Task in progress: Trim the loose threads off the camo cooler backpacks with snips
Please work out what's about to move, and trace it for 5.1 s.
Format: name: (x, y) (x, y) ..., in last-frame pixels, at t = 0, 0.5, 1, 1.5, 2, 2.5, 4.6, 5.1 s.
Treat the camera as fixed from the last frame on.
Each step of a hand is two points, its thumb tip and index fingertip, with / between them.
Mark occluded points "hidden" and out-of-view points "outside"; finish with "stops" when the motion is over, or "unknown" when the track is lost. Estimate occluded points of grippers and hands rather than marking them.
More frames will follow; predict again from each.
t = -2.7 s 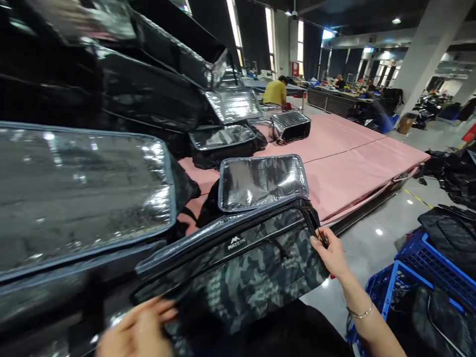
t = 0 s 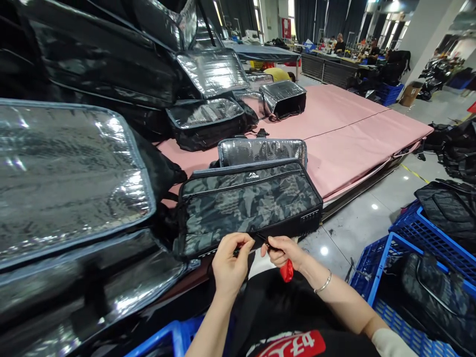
camo cooler backpack with silver lining: (249, 203) (249, 204) (248, 205) (252, 203) (261, 203) (270, 209) (255, 217) (253, 228)
black thread snips with red ribbon: (271, 246) (267, 239) (336, 197) (324, 189) (332, 192) (341, 202) (343, 215) (330, 240)
left hand: (250, 241)/(250, 247) (248, 243)/(247, 248) (161, 257)/(163, 266) (184, 243)/(179, 240) (185, 249)/(183, 247) (185, 260)/(182, 254) unknown
right hand: (270, 238)/(265, 255) (266, 235)/(265, 251) (336, 191)/(326, 198) (314, 189)/(315, 189) (323, 194)/(323, 191) (334, 204)/(333, 200) (333, 212)/(329, 209) (323, 242)/(320, 229)

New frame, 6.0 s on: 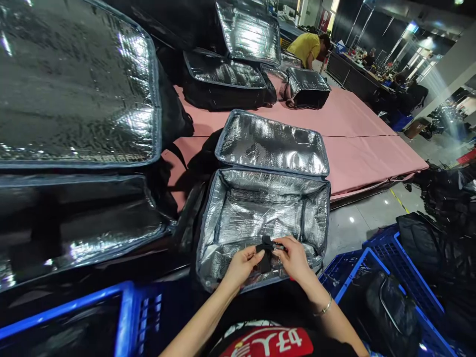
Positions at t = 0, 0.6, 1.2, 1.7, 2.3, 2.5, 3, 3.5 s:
black thread snips with red ribbon: (278, 246) (272, 238) (271, 256) (287, 232) (273, 240) (273, 241) (273, 240) (271, 267)
left hand: (267, 252)/(266, 256) (267, 255)/(266, 257) (265, 245)/(262, 239) (264, 243)/(262, 244) (263, 242)/(258, 251) (263, 242)/(258, 251) (263, 242)/(259, 249) (265, 250)/(265, 245)
right hand: (277, 252)/(272, 242) (272, 244)/(269, 235) (273, 258)/(261, 256) (286, 238)/(285, 229) (281, 245)/(274, 239) (280, 245)/(274, 238) (280, 244)/(274, 239) (264, 269)/(262, 267)

